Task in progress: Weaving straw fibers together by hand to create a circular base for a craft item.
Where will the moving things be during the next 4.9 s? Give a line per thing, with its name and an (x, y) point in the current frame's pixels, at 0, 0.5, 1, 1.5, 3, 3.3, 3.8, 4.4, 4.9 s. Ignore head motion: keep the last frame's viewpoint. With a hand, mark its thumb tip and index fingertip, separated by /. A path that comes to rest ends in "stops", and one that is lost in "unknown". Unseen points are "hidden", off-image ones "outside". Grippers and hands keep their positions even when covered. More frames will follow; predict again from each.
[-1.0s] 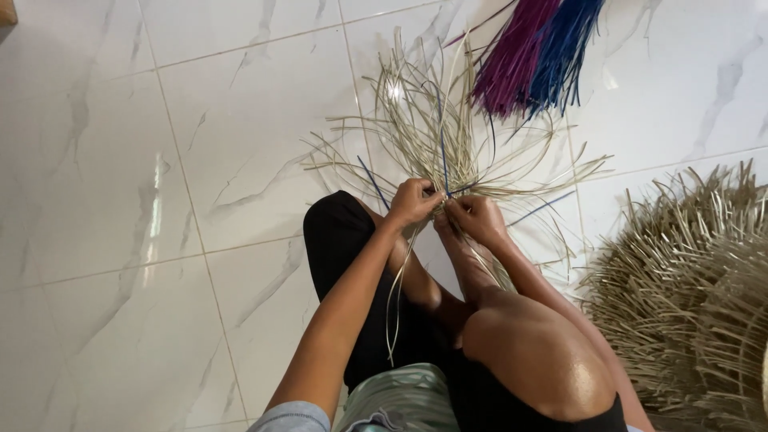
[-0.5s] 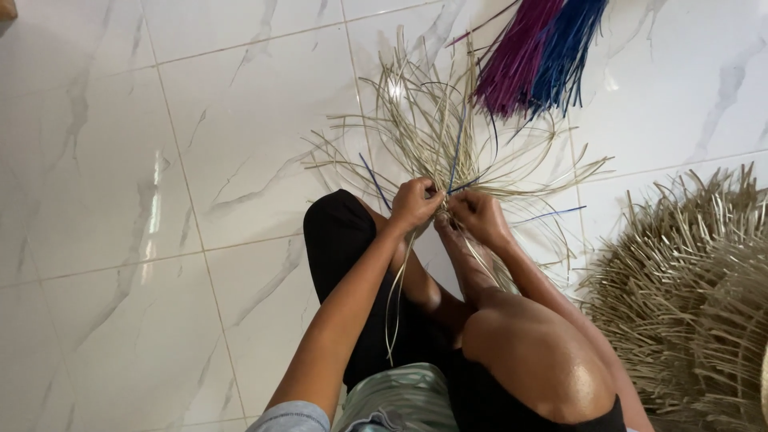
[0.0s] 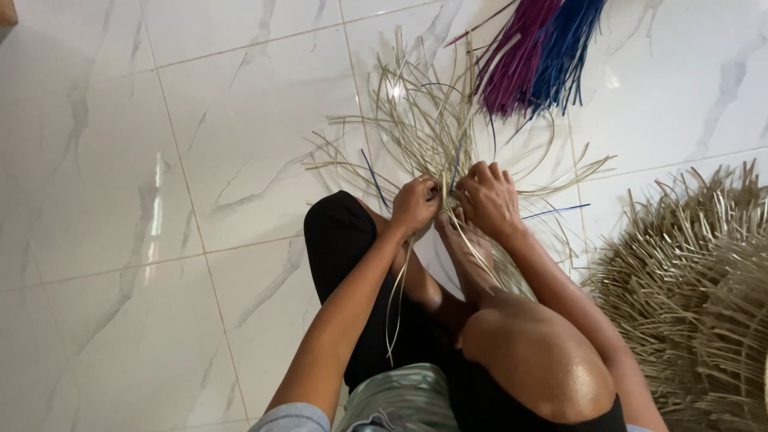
left hand: (443, 193)/(437, 195) (446, 192)/(434, 195) (445, 188)/(429, 193) (449, 189)/(436, 194) (449, 185)/(432, 185) (445, 175)/(446, 172) (443, 175)/(438, 180) (436, 195)/(429, 194) (437, 196)/(434, 193)
right hand: (459, 193)/(463, 188) (445, 232)/(444, 231) (438, 211)/(438, 208) (466, 206)/(464, 211) (455, 194)/(456, 203) stops

